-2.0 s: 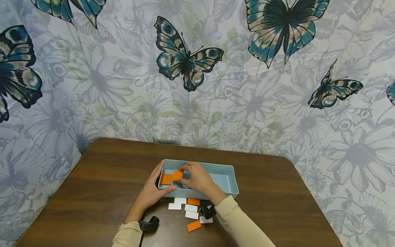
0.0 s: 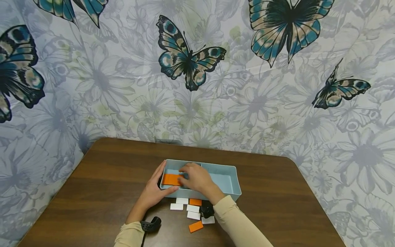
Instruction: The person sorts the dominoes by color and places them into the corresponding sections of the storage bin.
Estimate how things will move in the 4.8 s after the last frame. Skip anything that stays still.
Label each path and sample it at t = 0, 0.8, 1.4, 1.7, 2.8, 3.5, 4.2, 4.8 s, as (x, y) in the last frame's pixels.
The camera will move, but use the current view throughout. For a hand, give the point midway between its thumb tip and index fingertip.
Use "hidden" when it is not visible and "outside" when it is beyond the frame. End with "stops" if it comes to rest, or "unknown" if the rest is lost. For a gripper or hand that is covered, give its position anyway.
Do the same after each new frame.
orange domino: (196, 202) (196, 202) (196, 202) (196, 202) (196, 202) (195, 206) (195, 208) (196, 210)
right hand: (177, 177) (188, 180) (196, 190) (200, 197) (198, 210) (197, 219) (195, 210) (194, 213)

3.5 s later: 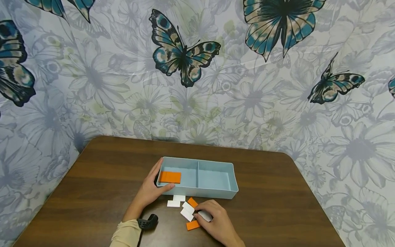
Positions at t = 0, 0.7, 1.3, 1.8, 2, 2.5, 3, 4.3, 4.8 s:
orange domino: (192, 202) (192, 204) (193, 207) (192, 206) (193, 207) (193, 207) (192, 207) (190, 181) (186, 175)
right hand: (193, 215) (192, 207) (191, 209) (191, 209) (190, 209) (190, 210) (190, 209) (187, 184) (183, 177)

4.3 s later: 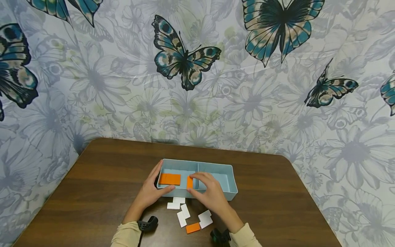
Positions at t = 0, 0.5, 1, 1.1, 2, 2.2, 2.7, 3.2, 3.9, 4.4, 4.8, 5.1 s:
orange domino: (190, 183) (186, 176) (182, 174) (181, 174) (182, 177) (183, 177) (183, 178) stops
right hand: (187, 185) (183, 178) (178, 175) (178, 175) (179, 179) (179, 180) (180, 181) (180, 183) (178, 181) (180, 176) (183, 180) (190, 189)

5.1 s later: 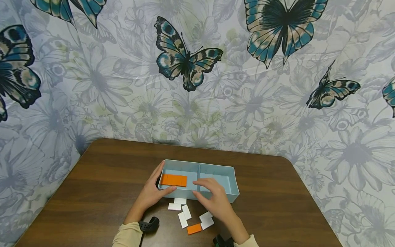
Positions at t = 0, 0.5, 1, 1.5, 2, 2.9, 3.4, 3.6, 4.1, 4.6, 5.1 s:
orange domino: (194, 228) (194, 228) (194, 228) (194, 228) (194, 227) (193, 223) (192, 222) (193, 221) (194, 221) (198, 209) (197, 196)
right hand: (191, 190) (199, 206) (197, 221) (197, 226) (196, 225) (191, 225) (189, 225) (191, 224) (193, 224) (196, 212) (197, 198)

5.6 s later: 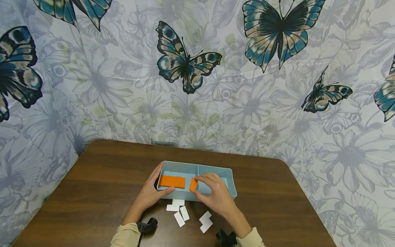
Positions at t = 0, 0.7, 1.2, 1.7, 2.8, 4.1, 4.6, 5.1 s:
orange domino: (194, 185) (189, 179) (187, 180) stops
right hand: (193, 188) (188, 181) (186, 182) (185, 183) (187, 188) (184, 181) (186, 185) (196, 188)

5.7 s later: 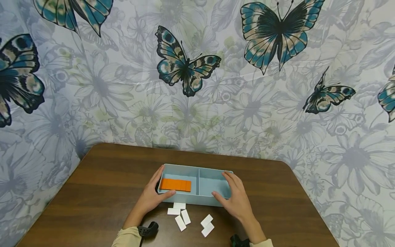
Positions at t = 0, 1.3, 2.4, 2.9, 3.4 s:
right hand: (217, 184) (225, 184) stops

